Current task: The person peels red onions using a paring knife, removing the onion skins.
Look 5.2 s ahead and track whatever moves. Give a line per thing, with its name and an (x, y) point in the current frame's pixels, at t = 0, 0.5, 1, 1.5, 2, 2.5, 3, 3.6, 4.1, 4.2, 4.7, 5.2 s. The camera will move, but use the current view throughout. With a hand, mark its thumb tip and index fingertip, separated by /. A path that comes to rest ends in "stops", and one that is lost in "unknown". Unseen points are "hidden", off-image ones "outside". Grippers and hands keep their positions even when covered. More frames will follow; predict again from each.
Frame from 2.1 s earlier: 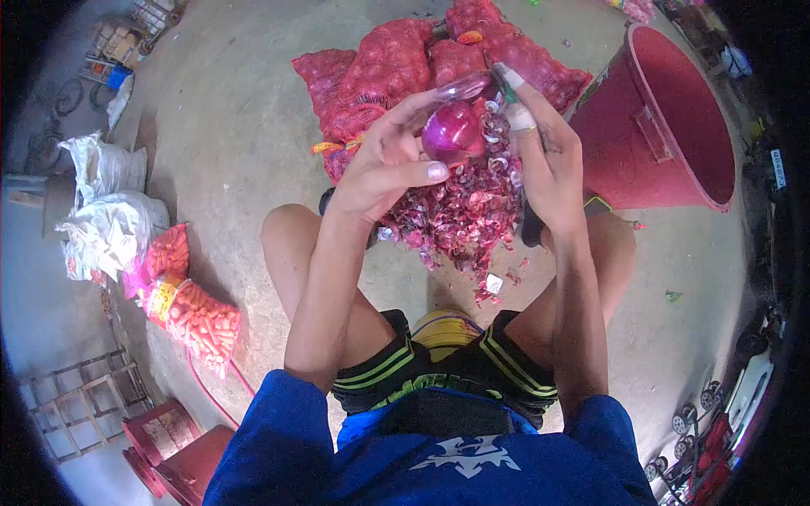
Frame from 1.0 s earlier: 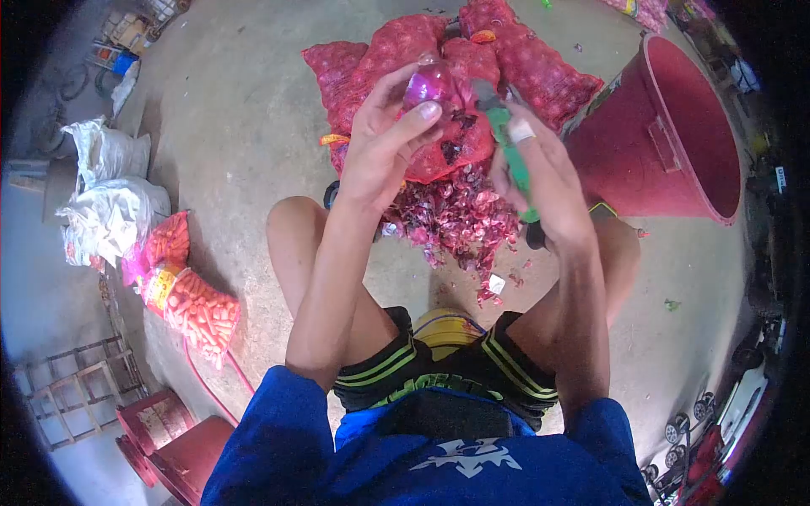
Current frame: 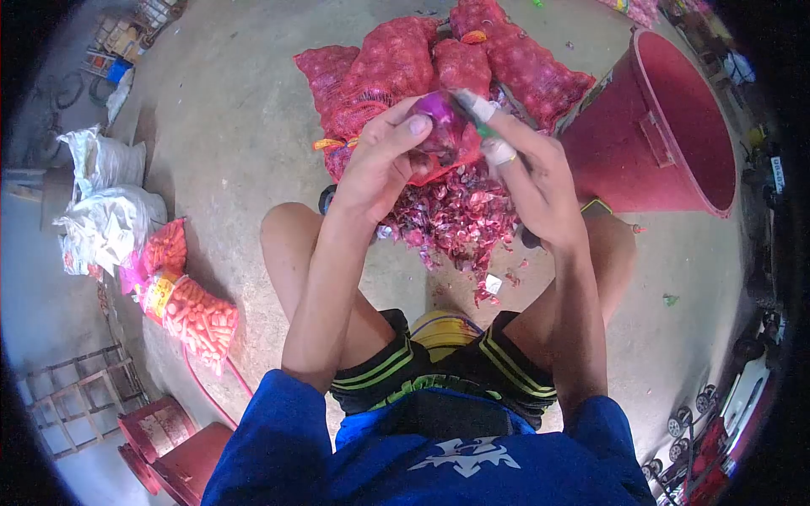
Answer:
red onion: (437, 123) (482, 110) (465, 110) (427, 103) (424, 110) (403, 101) (409, 101) (431, 113) (457, 139) (464, 138) (469, 132) (485, 157)
green utility knife: (485, 129) (524, 139) (522, 113) (508, 115) (487, 117) (477, 146) (474, 141) (497, 104) (547, 120) (553, 118) (580, 121) (611, 124)
left hand: (423, 120)/(442, 98) (444, 120)/(440, 74) (485, 137)/(460, 83) (429, 126)/(420, 79) (428, 129)/(413, 89) (407, 116)/(394, 86) (414, 123)/(398, 85) (436, 128)/(421, 75) (469, 160)/(450, 92) (470, 162)/(461, 94) (462, 142)/(461, 94) (489, 194)/(487, 89)
right hand: (490, 152)/(468, 102) (517, 110)/(502, 79) (523, 118)/(511, 82) (517, 127)/(521, 74) (490, 134)/(478, 91) (478, 162)/(471, 96) (475, 154)/(466, 93) (497, 120)/(488, 85) (492, 122)/(518, 70) (504, 115)/(527, 72) (537, 109)/(556, 77) (589, 115)/(590, 72)

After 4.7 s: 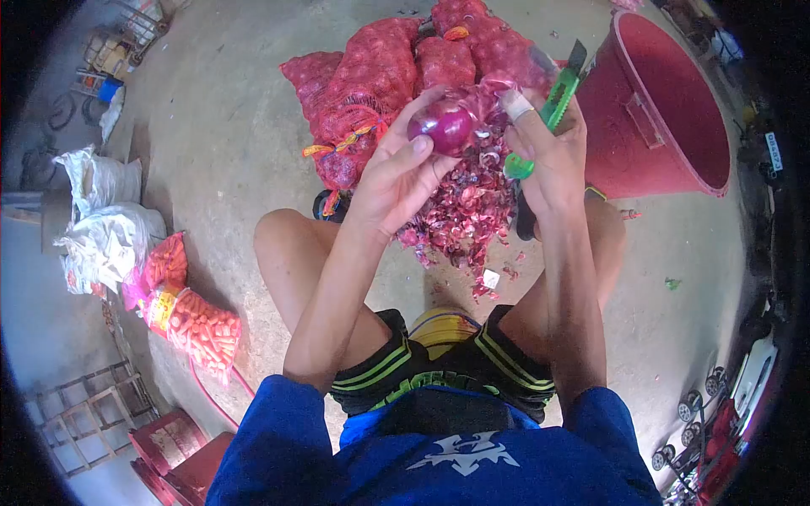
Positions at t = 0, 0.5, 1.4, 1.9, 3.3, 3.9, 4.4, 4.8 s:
red onion: (442, 128) (458, 152) (393, 116) (412, 123) (394, 114) (404, 119) (401, 108) (398, 124)
green utility knife: (554, 106) (587, 106) (469, 141) (469, 127) (447, 138) (459, 139) stops
left hand: (431, 138)/(434, 91) (466, 189)/(455, 83) (390, 116)/(390, 93) (419, 134)/(401, 86) (418, 136)/(385, 80) (375, 105)/(400, 95) (411, 126)/(391, 89) (349, 103)/(407, 100)
right hand: (508, 99)/(527, 64) (562, 99)/(562, 55) (463, 156)/(458, 88) (479, 138)/(468, 84) (454, 158)/(450, 83) (470, 151)/(461, 84) (460, 150)/(460, 80) (466, 154)/(458, 79)

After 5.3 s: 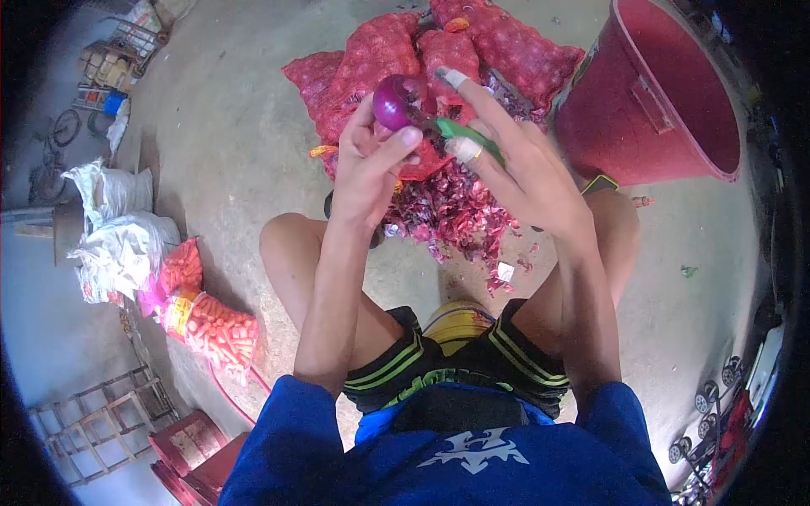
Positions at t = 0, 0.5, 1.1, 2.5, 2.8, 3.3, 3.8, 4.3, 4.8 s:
red onion: (402, 104) (401, 114) (391, 127) (386, 107) (408, 119) (389, 127) (722, 54) hidden hidden
green utility knife: (458, 133) (465, 128) (492, 126) (461, 136) (458, 133) (503, 127) (527, 132) (553, 137) (562, 138)
left hand: (411, 127)/(392, 85) (387, 118)/(390, 92) (339, 104)/(410, 110) (414, 129)/(372, 86) (438, 148)/(390, 90) (422, 163)/(373, 100) (716, 80)/(697, 50) (487, 118)/(478, 103) (439, 185)/(430, 169)
right hand: (462, 150)/(455, 73) (475, 146)/(465, 72) (505, 147)/(484, 94) (466, 150)/(462, 68) (461, 149)/(454, 65) (497, 131)/(504, 103) (508, 172)/(519, 157) (550, 150)/(564, 104) (555, 148)/(564, 97)

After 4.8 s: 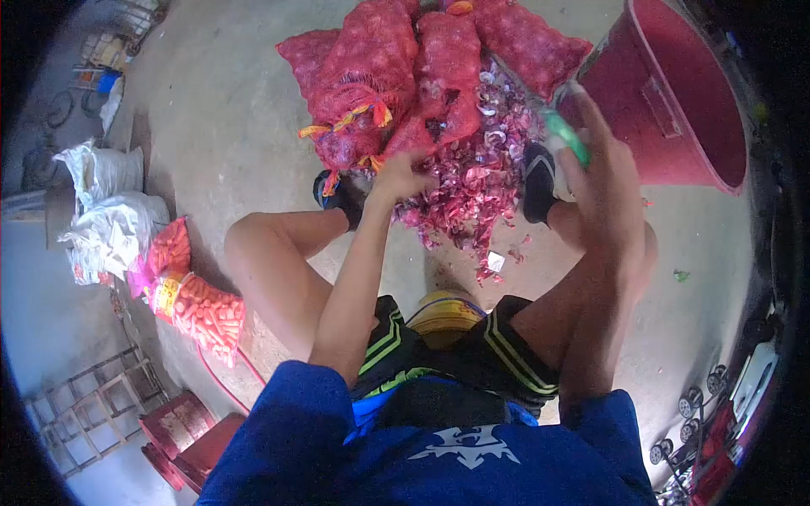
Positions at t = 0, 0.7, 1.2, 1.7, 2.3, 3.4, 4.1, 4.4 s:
red onion: hidden hidden hidden (456, 122) (397, 92) (402, 86) (399, 87) (404, 97)
green utility knife: (566, 135) (594, 146) (595, 155) (594, 140) (453, 129) (455, 115) (449, 95) (482, 115)
left hand: (430, 172)/(422, 155) (440, 118)/(443, 100) (418, 127)/(418, 116) (454, 128)/(452, 110) (414, 134)/(378, 59) (411, 113)/(383, 56) (395, 107)/(383, 53) (385, 116)/(385, 52)
right hand: (557, 144)/(571, 91) (584, 145)/(608, 121) (590, 157)/(609, 125) (591, 152)/(594, 125) (463, 160)/(462, 79) (454, 131)/(459, 66) (458, 111)/(436, 74) (493, 88)/(459, 55)

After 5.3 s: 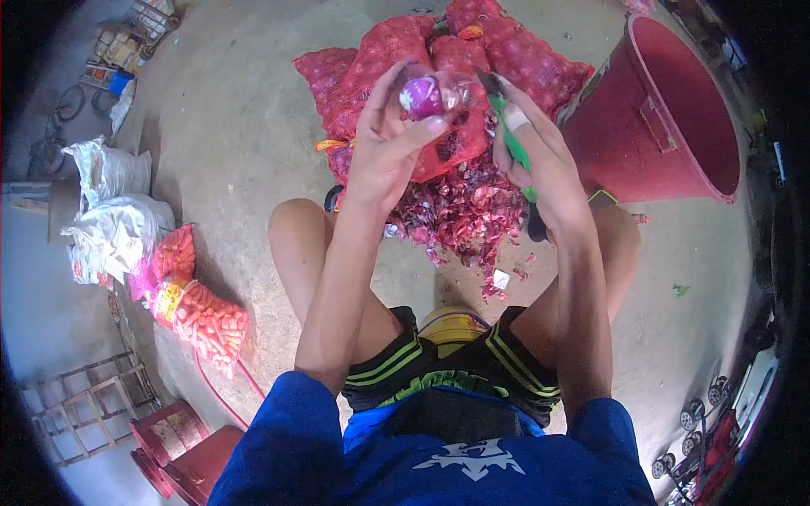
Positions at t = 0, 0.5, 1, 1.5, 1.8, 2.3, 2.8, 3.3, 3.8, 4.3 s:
red onion: (424, 97) (430, 102) (403, 95) (421, 116) (417, 115) (418, 121) (430, 112) (434, 119) (419, 118) (435, 126)
green utility knife: (511, 139) (494, 130) (506, 101) (469, 134) (461, 128) (516, 117) (466, 126) (479, 128) (490, 114) (490, 104)
left hand: (435, 120)/(407, 59) (450, 123)/(407, 63) (395, 113)/(395, 73) (421, 135)/(411, 81) (406, 120)/(413, 83) (398, 120)/(423, 94) (422, 121)/(422, 79) (425, 116)/(436, 97) (424, 131)/(416, 85) (431, 147)/(434, 98)
right hand: (513, 110)/(499, 80) (499, 109)/(478, 76) (512, 119)/(512, 77) (476, 155)/(461, 98) (470, 144)/(448, 96) (504, 112)/(492, 78) (481, 149)/(464, 94) (477, 134)/(456, 93) (497, 132)/(485, 90) (492, 120)/(477, 80)

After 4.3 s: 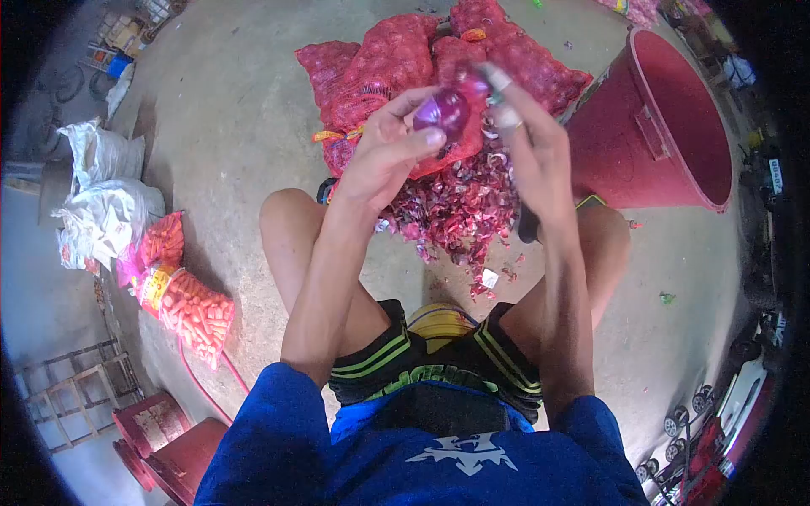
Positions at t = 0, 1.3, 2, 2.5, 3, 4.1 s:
red onion: (442, 118) (437, 112) (433, 103) (436, 104) (434, 112) (415, 94)
green utility knife: (496, 100) (486, 114) (477, 120) (482, 133) (483, 124) (514, 88)
left hand: (437, 137)/(441, 91) (455, 136)/(409, 65) (417, 102)/(420, 73) (448, 127)/(425, 74) (431, 117)/(424, 89) (392, 99)/(407, 61)
right hand: (497, 115)/(485, 76) (495, 134)/(477, 98) (482, 141)/(488, 77) (487, 145)/(484, 84) (481, 133)/(485, 80) (517, 109)/(507, 72)

